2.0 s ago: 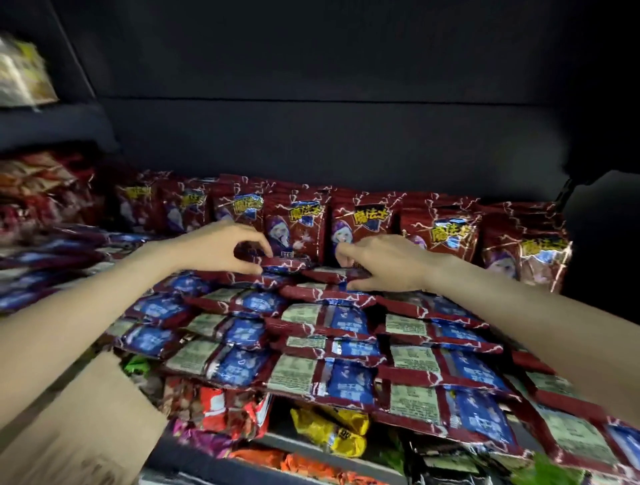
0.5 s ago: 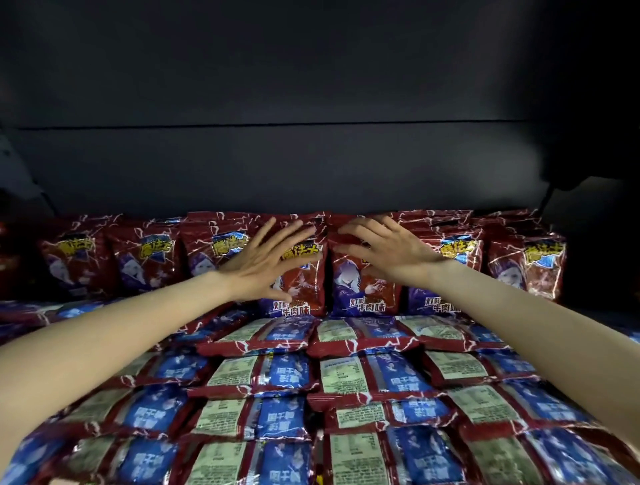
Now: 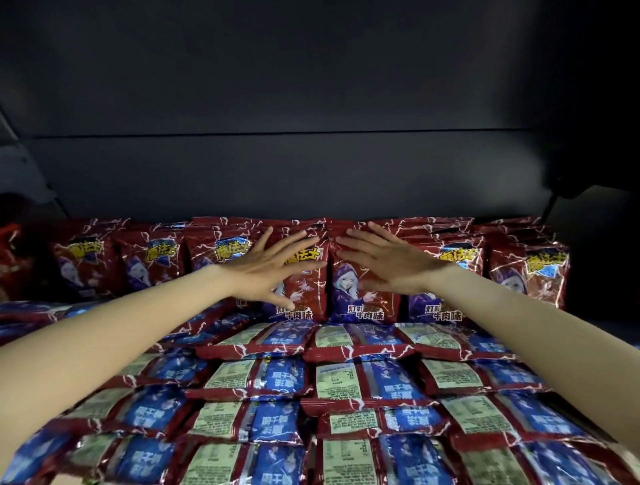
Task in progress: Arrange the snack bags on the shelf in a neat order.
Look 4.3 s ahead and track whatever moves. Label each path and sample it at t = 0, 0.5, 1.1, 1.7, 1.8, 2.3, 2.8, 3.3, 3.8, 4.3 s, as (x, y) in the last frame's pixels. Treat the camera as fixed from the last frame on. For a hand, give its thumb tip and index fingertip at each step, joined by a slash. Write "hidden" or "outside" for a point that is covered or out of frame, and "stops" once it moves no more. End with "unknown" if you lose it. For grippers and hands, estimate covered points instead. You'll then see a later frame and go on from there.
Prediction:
maroon snack bag: hidden (77, 325) (70, 302) (129, 285) (135, 284) (141, 286) (147, 280) (148, 282) (81, 283) (81, 283)
maroon snack bag: hidden (171, 318) (164, 292) (208, 283) (211, 283) (205, 283) (212, 280) (207, 281) (202, 275) (202, 275)
maroon snack bag: hidden hidden hidden hidden hidden hidden hidden hidden outside (20, 314)
left hand: (297, 305)/(325, 256) (145, 297)/(161, 276) (93, 292)/(109, 288) (139, 295)/(157, 251) (142, 287)/(162, 247) (153, 286)/(173, 245) (155, 297)/(175, 251) (152, 301)/(173, 248) outside/(6, 282) outside/(20, 299)
right hand: (354, 283)/(335, 244) (204, 299)/(202, 286) (168, 285)/(177, 279) (200, 282)/(214, 243) (206, 283)/(211, 241) (207, 276)/(203, 243) (230, 261)/(200, 241) (209, 306)/(188, 265) (81, 297)/(89, 290) (50, 339)/(57, 326)

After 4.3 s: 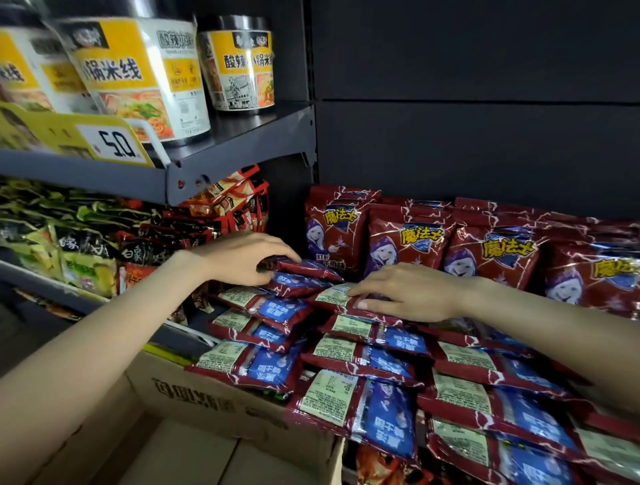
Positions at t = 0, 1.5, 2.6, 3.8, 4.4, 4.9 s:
maroon snack bag: (298, 269) (336, 244) (333, 240) hidden hidden hidden
maroon snack bag: (360, 302) (400, 256) (405, 231) hidden hidden hidden
maroon snack bag: (285, 285) (285, 285) (294, 281) (339, 259) (335, 259) (329, 252)
maroon snack bag: (375, 335) (375, 335) (378, 272) (402, 266) stops
left hand: (274, 271)/(299, 255) (345, 268)/(360, 202) (292, 290)/(307, 272) (335, 285)/(355, 214) (335, 290)/(353, 213) (351, 274)/(359, 201)
right hand: (358, 303)/(342, 289) (401, 263)/(396, 220) (395, 257)/(388, 233) (394, 273)/(378, 220) (402, 287)/(368, 231) (418, 273)/(395, 237)

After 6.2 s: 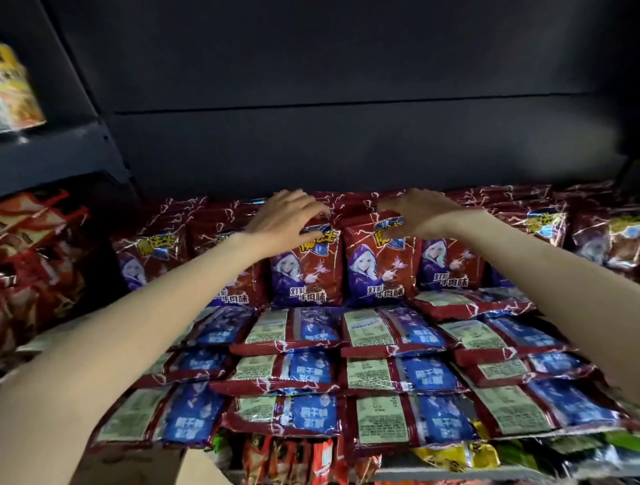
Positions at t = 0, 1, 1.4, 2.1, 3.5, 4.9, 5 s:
maroon snack bag: (470, 302) (470, 302) (470, 302) (494, 305) (462, 257) (507, 249) (507, 249)
maroon snack bag: hidden hidden hidden (594, 304) (530, 258) hidden hidden
maroon snack bag: hidden hidden hidden (583, 323) (583, 323) (552, 260) (544, 259)
maroon snack bag: hidden hidden hidden outside outside outside (638, 255)
left hand: (324, 232)/(328, 208) (311, 297)/(328, 225) (317, 294)/(329, 225) (504, 324)/(491, 297) (439, 299)/(466, 270) (543, 285)/(573, 225) (532, 287)/(556, 229)
right hand: (380, 234)/(373, 204) (387, 290)/(354, 238) (392, 294)/(356, 245) (608, 318)/(579, 289) (539, 295)/(503, 238) outside/(635, 205) (636, 203)/(625, 203)

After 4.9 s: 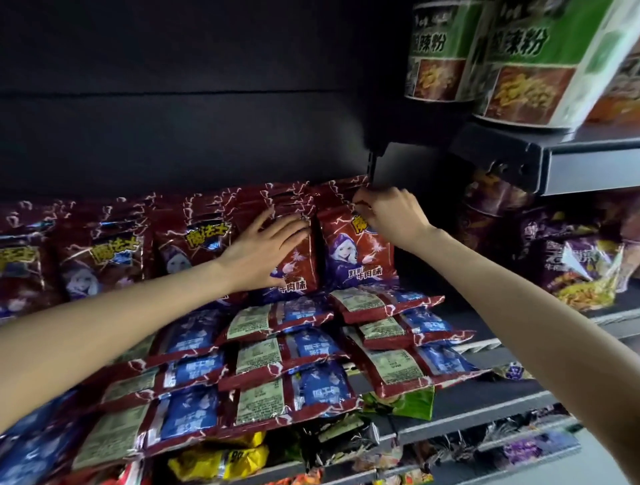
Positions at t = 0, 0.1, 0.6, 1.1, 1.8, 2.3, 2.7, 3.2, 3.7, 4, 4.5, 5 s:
maroon snack bag: (275, 318) (275, 318) (275, 318) (275, 318) (276, 318) (283, 270) (283, 268) (282, 265) (283, 266) (280, 258) stops
maroon snack bag: (383, 300) (383, 300) (383, 300) (383, 300) (383, 300) (362, 257) (363, 259) (358, 254) (362, 256) (367, 252) stops
maroon snack bag: hidden hidden hidden hidden hidden hidden hidden hidden hidden (53, 368) (2, 379) (58, 353)
maroon snack bag: hidden hidden hidden hidden hidden hidden hidden hidden hidden (164, 344) (155, 343) (177, 333)
left hand: (293, 282)/(307, 222) (286, 285)/(301, 226) (331, 273)/(350, 251) (319, 278)/(344, 247) (295, 340)/(288, 316) (291, 231)/(295, 200) (294, 313)/(319, 257) (294, 306)/(317, 246) (286, 286)/(304, 255) (216, 303)/(232, 290) (22, 409)/(67, 350) (51, 374)/(97, 322)
right hand: (359, 203)/(359, 199) (355, 198)/(354, 197) (371, 241)/(362, 215) (365, 258)/(359, 204) (393, 313)/(389, 297) (370, 216)/(363, 201) (374, 284)/(356, 245) (371, 293)/(341, 244) (368, 267)/(351, 236) (310, 276)/(300, 273) (144, 374)/(148, 341) (175, 338)/(144, 314)

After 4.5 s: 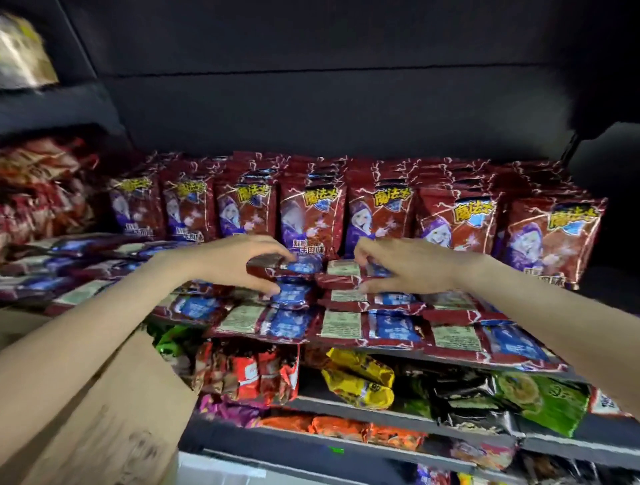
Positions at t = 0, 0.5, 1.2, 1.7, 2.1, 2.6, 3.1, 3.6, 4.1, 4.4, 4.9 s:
maroon snack bag: (275, 266) (290, 262) (306, 232) (310, 231) (311, 230) (309, 230) (310, 229) (313, 222) stops
maroon snack bag: (365, 270) (368, 270) (380, 239) (381, 236) (381, 235) (382, 235) (380, 233) (387, 223) stops
maroon snack bag: hidden hidden hidden hidden hidden hidden hidden (126, 247) (134, 248) (142, 246) (164, 215)
maroon snack bag: hidden hidden hidden hidden hidden hidden hidden (200, 256) (194, 252) (213, 236) (235, 216)
left hand: (285, 289)/(301, 260) (290, 274)/(306, 248) (322, 223)/(339, 200) (304, 269)/(335, 211) (306, 267)/(335, 206) (308, 266)/(335, 204) (310, 264)/(339, 201) (183, 223)/(192, 215) (141, 257)/(163, 235) (158, 254)/(181, 238) (178, 199)/(191, 175)
right hand: (360, 290)/(362, 266) (371, 272)/(348, 248) (376, 204)/(376, 184) (379, 261)/(362, 198) (374, 255)/(363, 191) (398, 237)/(365, 196) (372, 245)/(355, 201) (245, 252)/(243, 243) (208, 252)/(198, 235) (207, 246)/(203, 218) (229, 207)/(223, 166)

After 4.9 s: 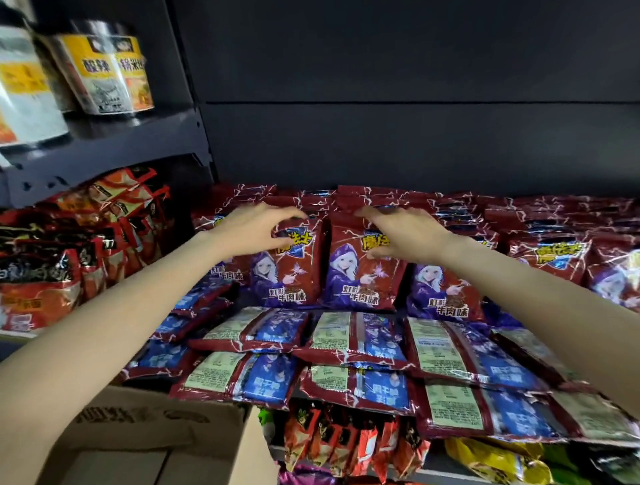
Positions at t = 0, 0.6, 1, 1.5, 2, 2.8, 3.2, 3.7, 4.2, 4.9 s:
maroon snack bag: (286, 262) (288, 261) (284, 260) (235, 261) (235, 261) (235, 261) (235, 261) (235, 261) (235, 261) hidden
maroon snack bag: (195, 295) (164, 300) (145, 303) (124, 307) (162, 276) (194, 248) (145, 257) (145, 257) (145, 257) hidden
maroon snack bag: hidden hidden (182, 322) (182, 322) (182, 322) (182, 322) (189, 318) (190, 312) (214, 281) (226, 268)
maroon snack bag: (252, 328) (252, 328) (252, 328) (252, 328) (252, 328) (252, 328) (254, 327) (254, 322) (265, 287) (287, 269)
left hand: (295, 242)/(307, 214) (282, 300)/(320, 239) (288, 277)/(312, 230) (156, 312)/(171, 289) (184, 264)/(191, 261) (228, 281)/(233, 207) (185, 314)/(197, 286) (174, 337)/(198, 310) (198, 263)/(204, 250) (223, 302)/(227, 226)
right hand: (364, 252)/(353, 205) (369, 299)/(336, 247) (355, 290)/(334, 250) (287, 290)/(268, 272) (291, 280)/(271, 256) (263, 259)/(247, 235) (232, 304)/(233, 291) (254, 327)/(232, 302) (270, 253)/(255, 241) (285, 303)/(268, 248)

